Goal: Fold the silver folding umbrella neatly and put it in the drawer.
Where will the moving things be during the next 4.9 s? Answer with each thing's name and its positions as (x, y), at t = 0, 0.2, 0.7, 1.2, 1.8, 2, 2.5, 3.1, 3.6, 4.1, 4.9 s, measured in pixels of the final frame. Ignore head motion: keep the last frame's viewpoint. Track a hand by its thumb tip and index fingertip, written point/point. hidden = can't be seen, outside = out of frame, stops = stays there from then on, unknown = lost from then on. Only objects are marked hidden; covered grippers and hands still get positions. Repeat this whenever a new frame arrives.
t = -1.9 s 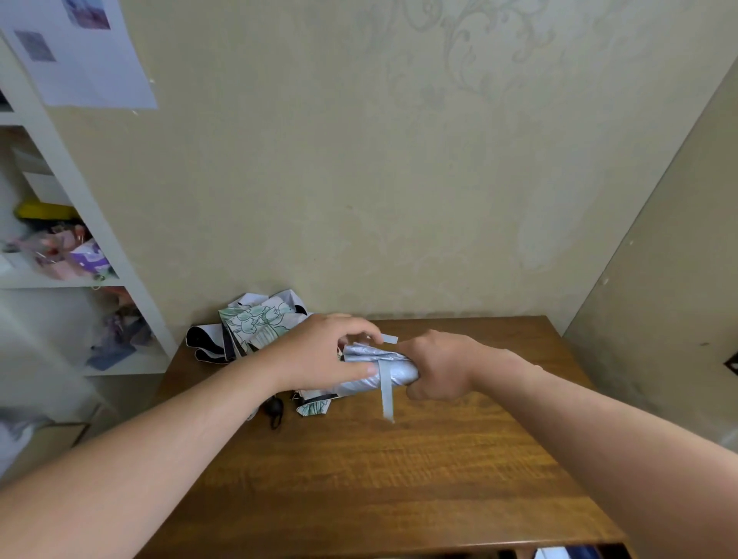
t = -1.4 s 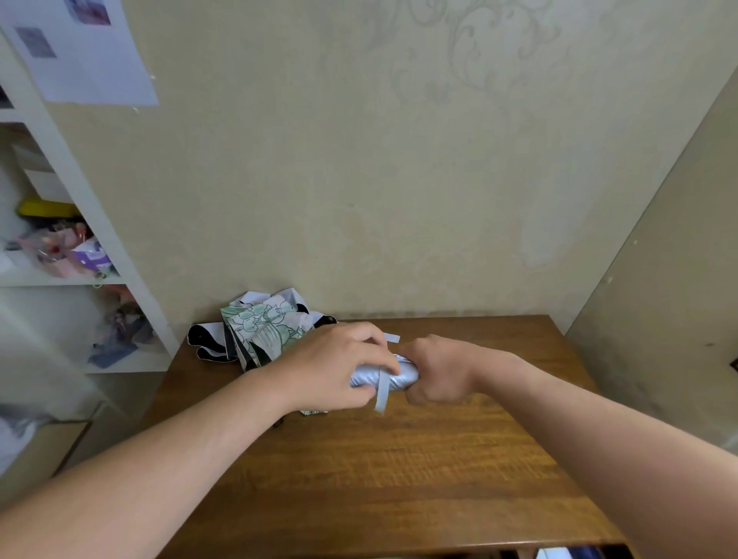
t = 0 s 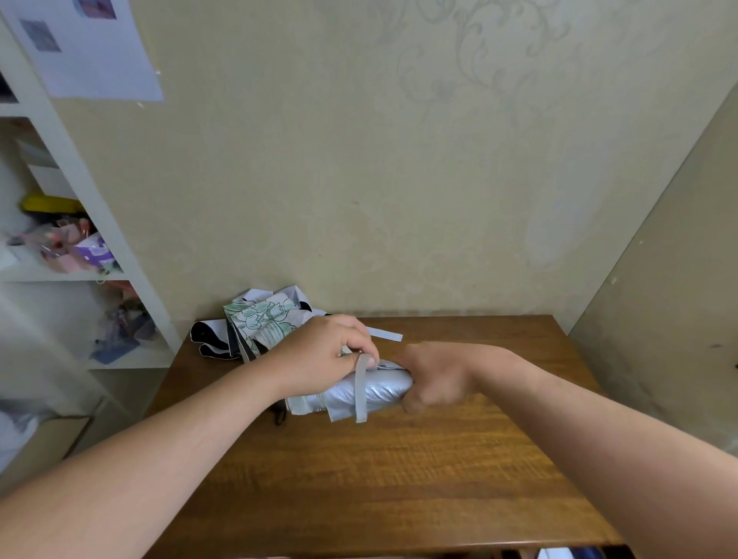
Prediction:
silver folding umbrella: (375, 390) (379, 398) (379, 397) (371, 396) (385, 365) (381, 359) (380, 337) (388, 325) (374, 347) (361, 353) (369, 342)
left hand: (373, 359)/(379, 368) (366, 367)/(383, 377) (375, 374)/(376, 380) (361, 353)/(360, 372) (350, 357)/(367, 361) (335, 374)/(363, 376) (339, 350)/(366, 365) (373, 338)/(377, 337) (361, 329)/(379, 333) (342, 334)/(361, 326) (352, 353)/(347, 363)
right hand: (406, 408)/(406, 395) (415, 414)/(417, 404) (414, 409)/(414, 393) (405, 400)/(407, 384) (401, 390)/(410, 377) (400, 385)/(411, 374) (387, 377)/(398, 365) (382, 342)/(410, 340) (354, 372)/(388, 366) (366, 353)/(377, 362) (374, 361)/(393, 353)

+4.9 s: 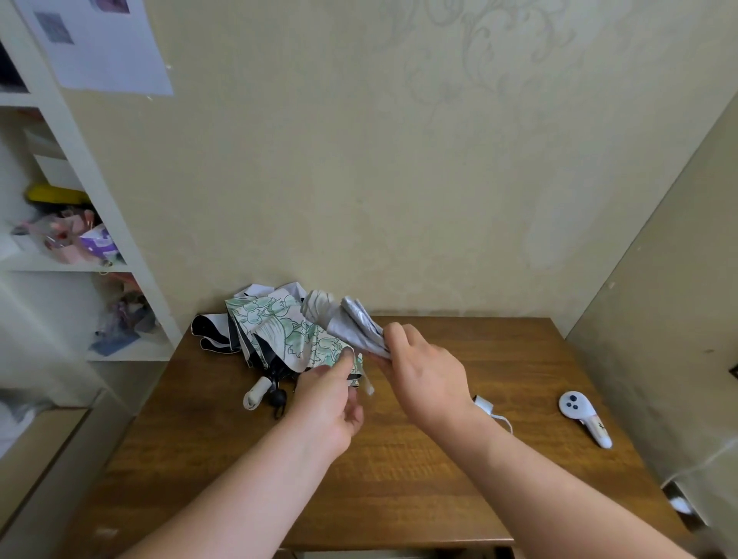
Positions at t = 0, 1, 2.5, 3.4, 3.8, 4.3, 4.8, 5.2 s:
silver folding umbrella: (371, 337) (356, 335) (363, 345) (353, 349) (359, 349) (357, 334) (371, 328) (407, 334)
left hand: (354, 347)/(349, 357) (350, 335)/(353, 319) (352, 335)/(349, 330) (353, 354)/(352, 326) (367, 361)/(372, 330) (372, 344)/(369, 323) (382, 344)/(370, 321) (355, 338)/(346, 326)
right hand: (376, 356)/(394, 348) (396, 309)/(380, 322) (385, 324)/(384, 299) (370, 326)/(358, 331) (367, 335)/(370, 344) (349, 386)/(358, 333) (374, 373)/(377, 356) (396, 370)/(406, 361)

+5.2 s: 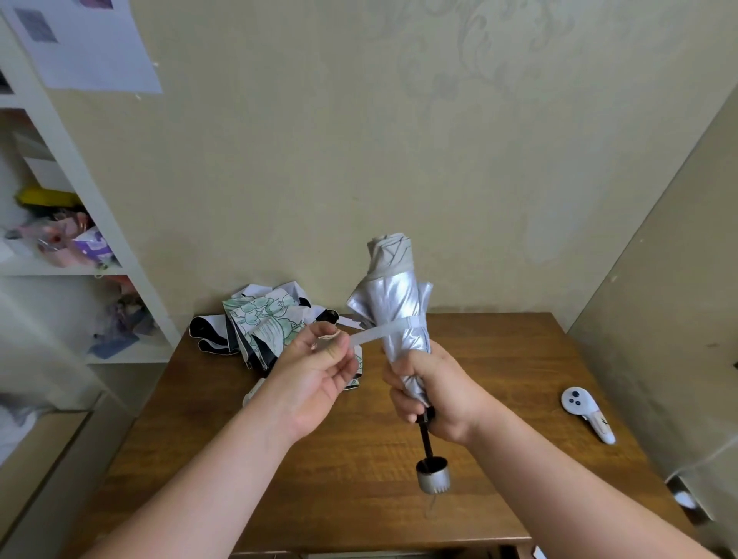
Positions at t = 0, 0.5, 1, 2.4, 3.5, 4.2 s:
silver folding umbrella: (405, 337) (405, 332) (391, 336) (391, 329) (376, 345) (348, 386)
left hand: (351, 342)/(342, 329) (363, 330)/(372, 306) (338, 305)/(334, 287) (350, 291)/(339, 275) unknown
right hand: (394, 374)/(404, 365) (394, 368)/(398, 373) (369, 363)/(375, 364) (373, 381)/(368, 365) (360, 378)/(345, 387) (353, 385)/(336, 370)

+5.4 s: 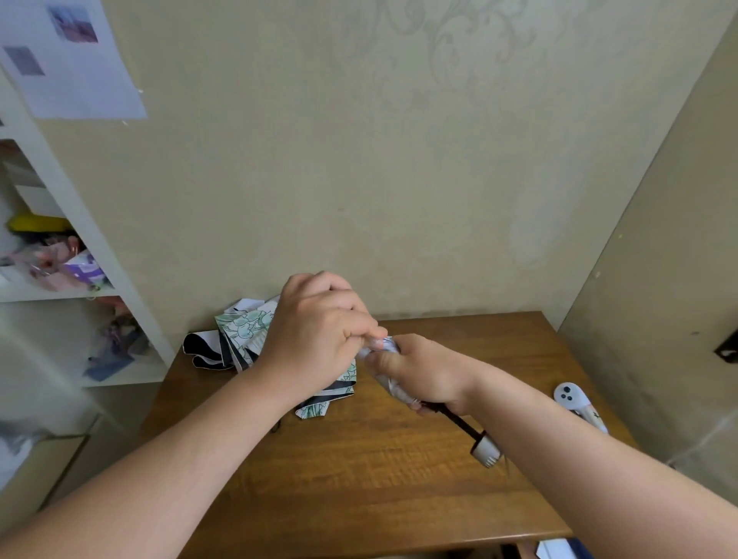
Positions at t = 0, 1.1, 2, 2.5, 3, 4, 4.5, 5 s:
silver folding umbrella: (378, 357) (382, 352) (419, 277) (401, 275) (420, 266) (500, 326) (514, 313) (505, 321)
left hand: (365, 327)/(380, 332) (341, 352)/(365, 326) (358, 336)/(378, 353) (365, 334)/(364, 354) (371, 325)/(390, 357) (536, 324)/(516, 325) (547, 326)/(528, 311) (515, 321)/(514, 327)
right hand: (365, 351)/(385, 376) (374, 327)/(371, 365) (403, 275)/(385, 283) (383, 284)/(370, 301) (396, 281)/(381, 302) (544, 307)/(544, 294) (526, 281)/(540, 285) (519, 290)/(532, 283)

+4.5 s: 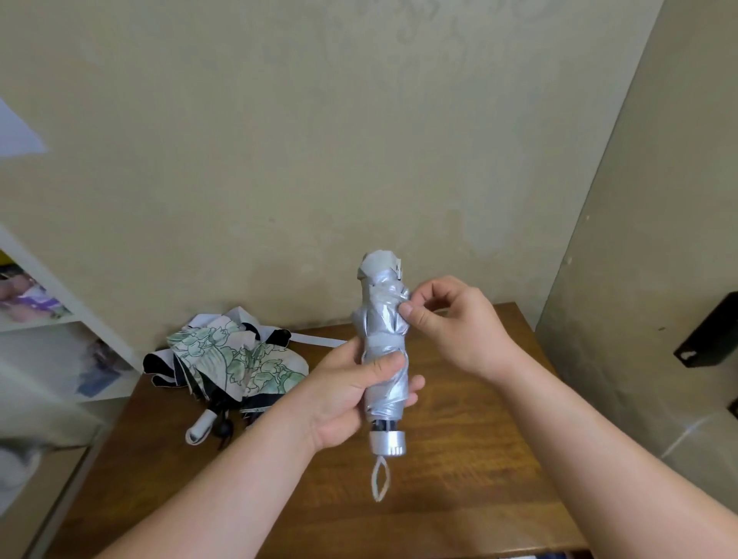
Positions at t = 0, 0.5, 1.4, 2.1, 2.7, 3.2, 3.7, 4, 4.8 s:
silver folding umbrella: (384, 346) (381, 353) (375, 340) (374, 340) (379, 339) (372, 339) (382, 338) (373, 336) (390, 332)
left hand: (410, 363)/(407, 340) (395, 351)/(402, 355) (400, 333)/(396, 334) (386, 329)/(410, 334) (403, 346)/(401, 345) (399, 358)/(385, 338) (411, 363)/(397, 339) (398, 354)/(380, 334) (392, 346)/(415, 362)
right hand: (401, 307)/(414, 312) (393, 318)/(404, 310) (388, 309)/(395, 310) (387, 300)/(398, 285) (373, 310)/(401, 309) (374, 312)/(400, 309) (395, 314)/(405, 320) (405, 300)/(422, 304) (401, 305)/(391, 297)

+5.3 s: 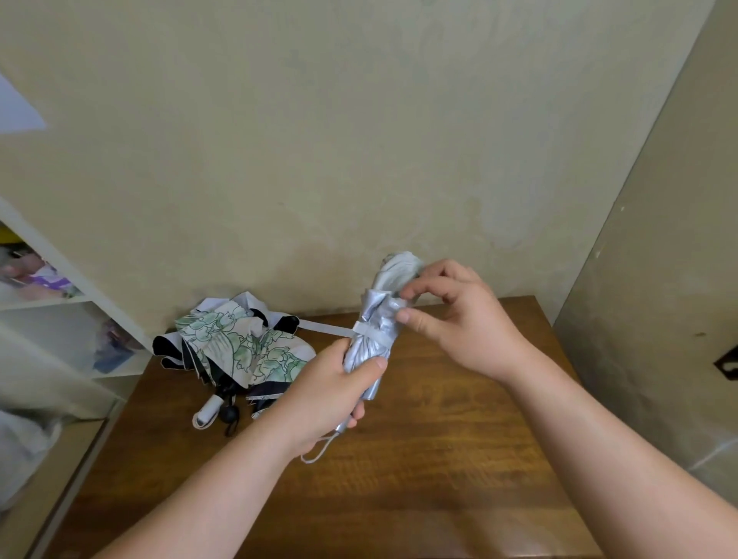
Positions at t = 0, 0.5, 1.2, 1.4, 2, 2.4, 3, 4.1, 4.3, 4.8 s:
silver folding umbrella: (372, 334) (380, 331) (385, 333) (376, 331) (382, 338) (379, 358) (372, 327) (388, 332) stops
left hand: (383, 355)/(381, 355) (379, 357)/(365, 347) (376, 356)/(358, 337) (368, 355)/(350, 333) (371, 364)/(354, 314) (383, 381)/(384, 375) (393, 359)/(383, 336) (407, 371)/(403, 354) (413, 373)/(406, 355) (411, 369)/(404, 348)
right hand: (398, 316)/(402, 302) (400, 308)/(410, 313) (407, 315)/(427, 316) (405, 319)/(414, 326) (414, 309)/(422, 295) (412, 306)/(417, 256) (399, 304)/(408, 306) (410, 306)/(416, 309) (408, 303)/(416, 312) (394, 312)/(412, 320)

